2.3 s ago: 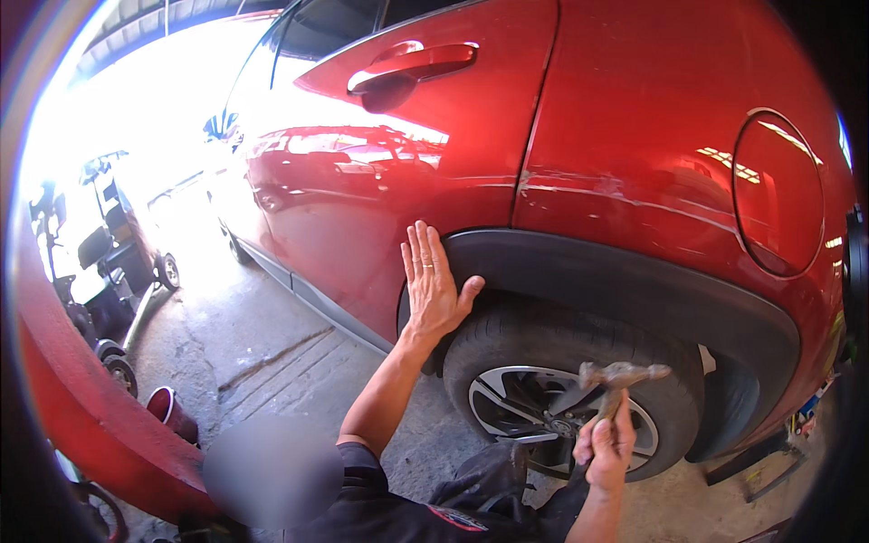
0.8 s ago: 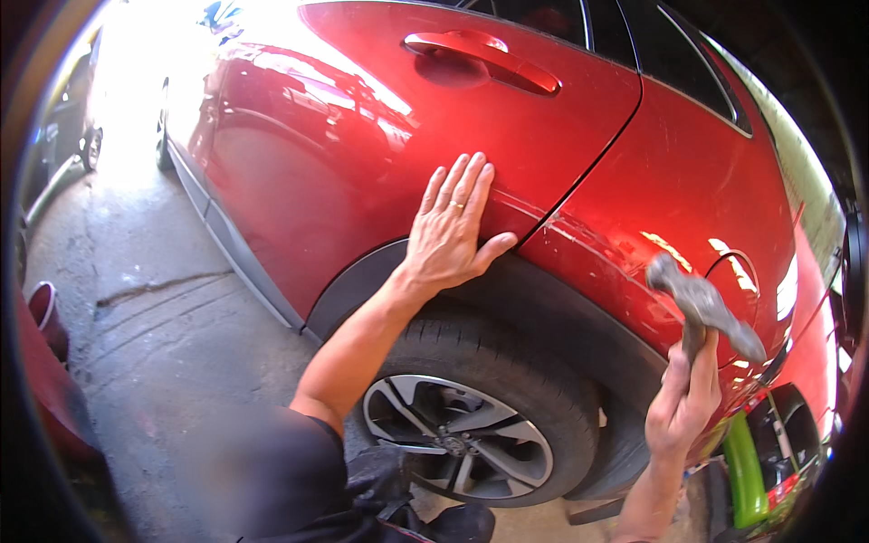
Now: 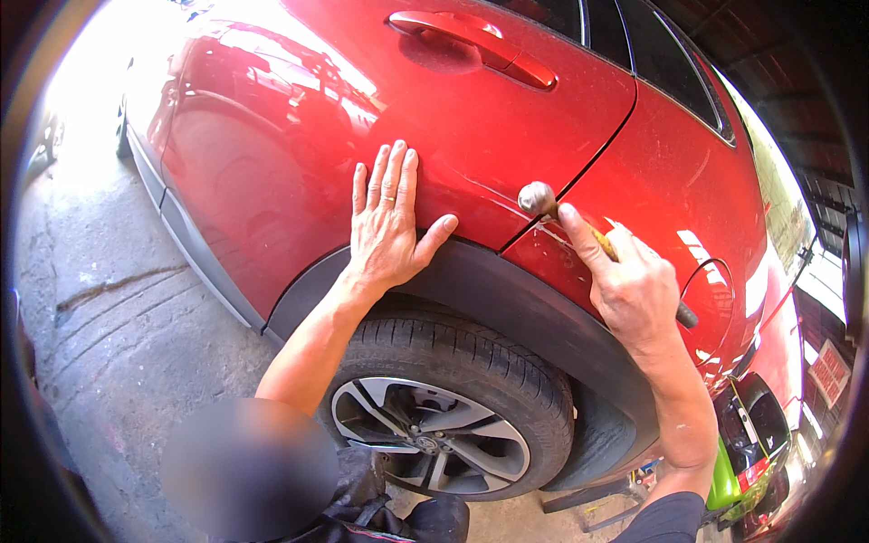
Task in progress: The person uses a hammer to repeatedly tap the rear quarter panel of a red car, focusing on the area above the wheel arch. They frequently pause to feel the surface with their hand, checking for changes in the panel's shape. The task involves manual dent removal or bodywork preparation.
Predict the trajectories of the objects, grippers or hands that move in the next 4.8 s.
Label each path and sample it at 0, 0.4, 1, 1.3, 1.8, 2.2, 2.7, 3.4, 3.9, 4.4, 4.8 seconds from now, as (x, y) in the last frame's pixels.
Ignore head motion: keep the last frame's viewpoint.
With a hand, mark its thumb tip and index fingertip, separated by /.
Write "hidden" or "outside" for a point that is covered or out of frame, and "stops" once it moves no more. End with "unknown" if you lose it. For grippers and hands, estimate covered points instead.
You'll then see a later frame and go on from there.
ball-peen hammer with yellow and black handle: (557, 214) (560, 213) (567, 210) (567, 208) (555, 184) (506, 149) (489, 156) (521, 164) (546, 187) (551, 214) (571, 189)
right hand: (607, 254)/(565, 209) (610, 257)/(568, 209) (612, 261)/(582, 207) (610, 258)/(582, 202) (594, 234)/(564, 175) (563, 201)/(513, 144) (560, 194)/(499, 142) (578, 219)/(533, 160) (598, 240)/(559, 182) (602, 261)/(564, 211) (601, 250)/(589, 188)

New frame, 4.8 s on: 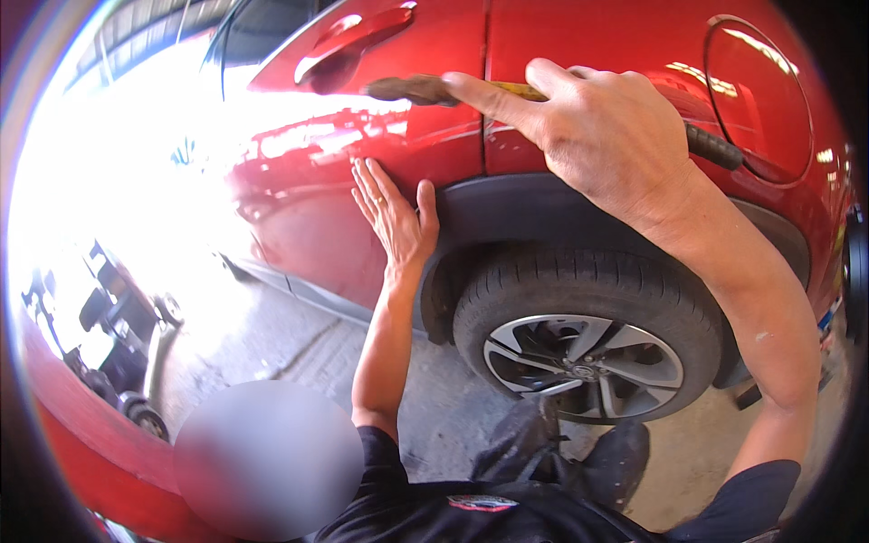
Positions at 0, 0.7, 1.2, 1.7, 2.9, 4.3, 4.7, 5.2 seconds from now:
ball-peen hammer with yellow and black handle: (445, 92) (458, 88) (484, 137) (435, 86) (481, 92) (480, 89) (493, 73) (483, 87)
left hand: (435, 183)/(369, 162) (491, 214)/(444, 159) stops
right hand: (548, 108)/(452, 78) (573, 120)/(475, 78) (548, 156)/(491, 134) (534, 99)/(452, 76) (565, 113)/(477, 95) (564, 109)/(473, 94) (590, 95)/(481, 66) (576, 93)/(474, 74)

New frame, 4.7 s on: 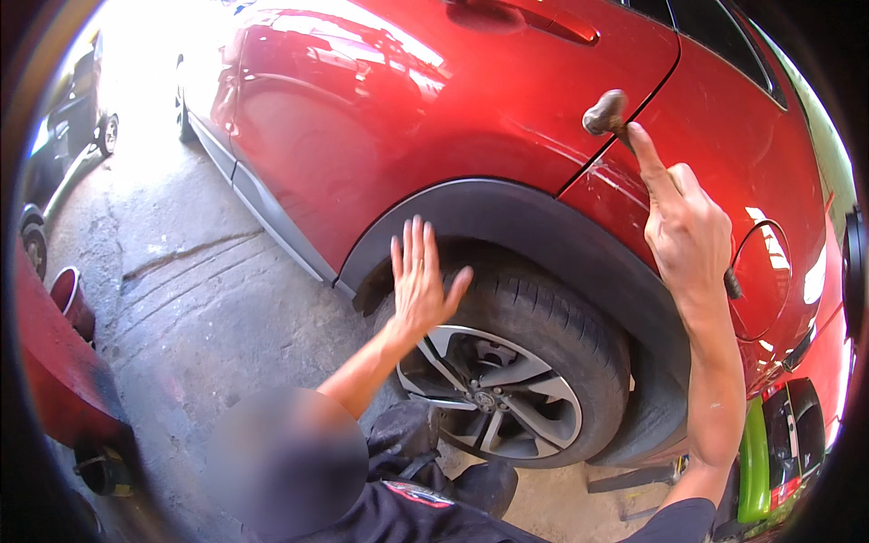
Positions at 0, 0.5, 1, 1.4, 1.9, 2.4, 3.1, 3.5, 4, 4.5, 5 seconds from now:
ball-peen hammer with yellow and black handle: (623, 133) (611, 136) (704, 172) (465, 421) (433, 473) (473, 459) (564, 427) (680, 419) (761, 240) (720, 224) (697, 178)
left hand: (466, 273)/(426, 226) (415, 453)/(416, 421) (445, 371)/(451, 360) (634, 216)/(636, 132) (608, 239)/(619, 157) (664, 247)/(656, 140) (723, 236)/(725, 143) (685, 288)/(700, 189) (653, 247)/(658, 152) (662, 249)/(669, 150) (607, 225)/(625, 160)
right hand: (665, 198)/(632, 126) (661, 191)/(623, 127) (700, 225)/(720, 171) (469, 441)/(474, 418) (440, 487)/(436, 469) (470, 482)/(470, 458) (547, 446)/(570, 414) (659, 431)/(690, 408) (752, 277)/(775, 235) (723, 287)/(725, 230) (696, 241)/(705, 190)

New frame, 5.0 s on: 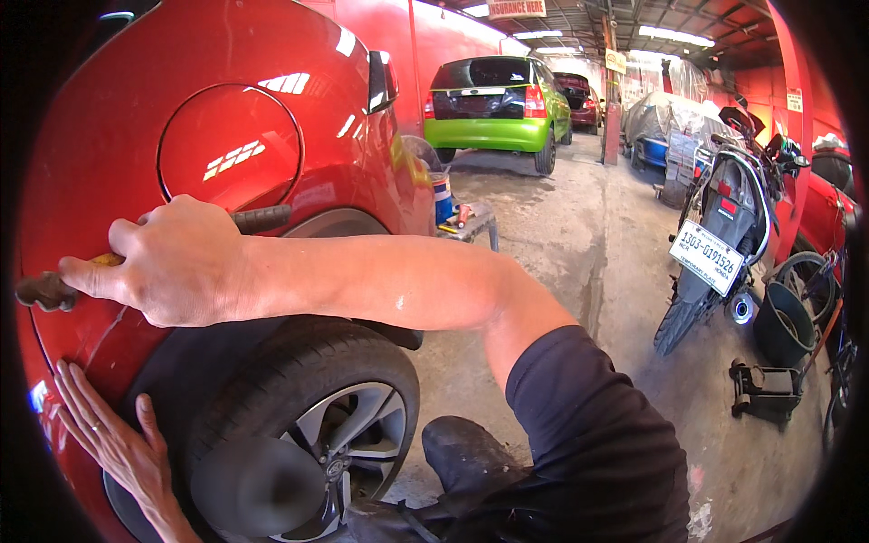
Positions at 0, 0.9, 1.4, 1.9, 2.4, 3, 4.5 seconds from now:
ball-peen hammer with yellow and black handle: (65, 285) (53, 286) hidden (89, 254) (92, 272) (87, 281) (74, 271)
left hand: (126, 385)/(66, 358) (171, 404)/(102, 392) (122, 406)/(64, 389) unknown
right hand: (129, 290)/(79, 270) (122, 259)/(44, 283) (79, 346)/(55, 340) (137, 289)/(102, 256) (144, 312)/(105, 276) (139, 323)/(105, 288) (144, 261)/(62, 282)

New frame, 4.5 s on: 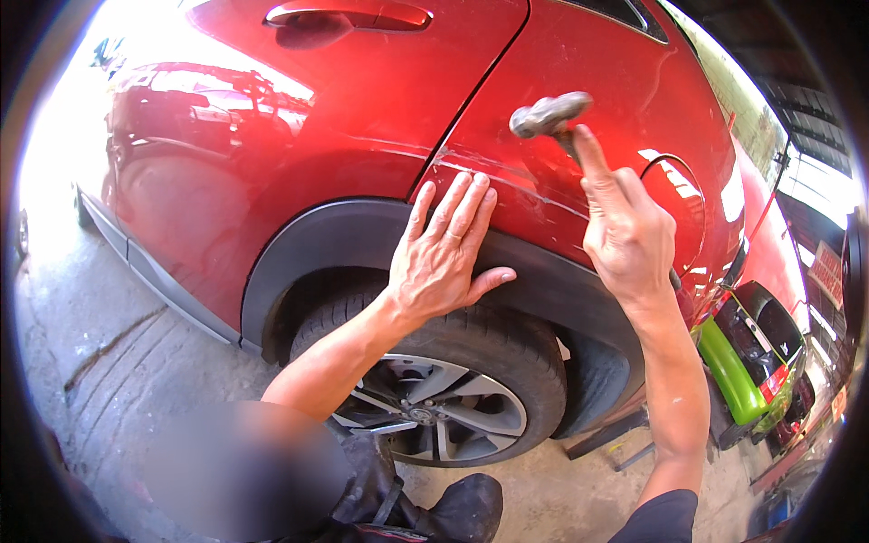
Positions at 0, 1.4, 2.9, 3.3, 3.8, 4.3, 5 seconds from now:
ball-peen hammer with yellow and black handle: (565, 138) (597, 152) (574, 158) (627, 159) (667, 190) (630, 187) (657, 173)
right hand: (596, 204)/(572, 137) (623, 216)/(608, 153) (605, 207)/(584, 150) (651, 216)/(642, 162) (661, 233)/(670, 184) (650, 226)/(647, 178) (650, 217)/(653, 167)

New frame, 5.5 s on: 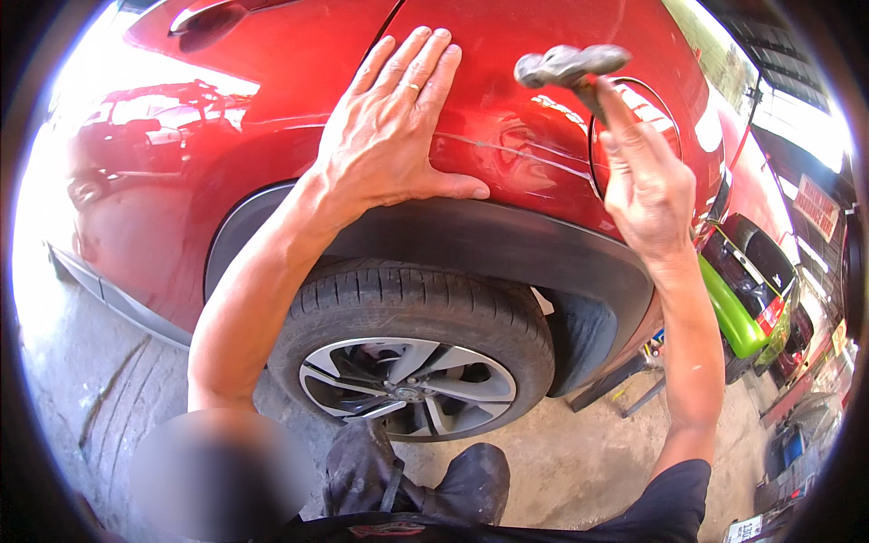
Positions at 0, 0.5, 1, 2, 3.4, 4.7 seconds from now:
ball-peen hammer with yellow and black handle: (588, 95) (571, 128) (624, 140) (631, 92) (597, 202) (630, 260)
right hand: (613, 145)/(603, 87) (606, 161)/(585, 107) (633, 165)/(630, 118) (633, 142)/(630, 85) (578, 198)/(556, 159) (623, 268)/(625, 252)

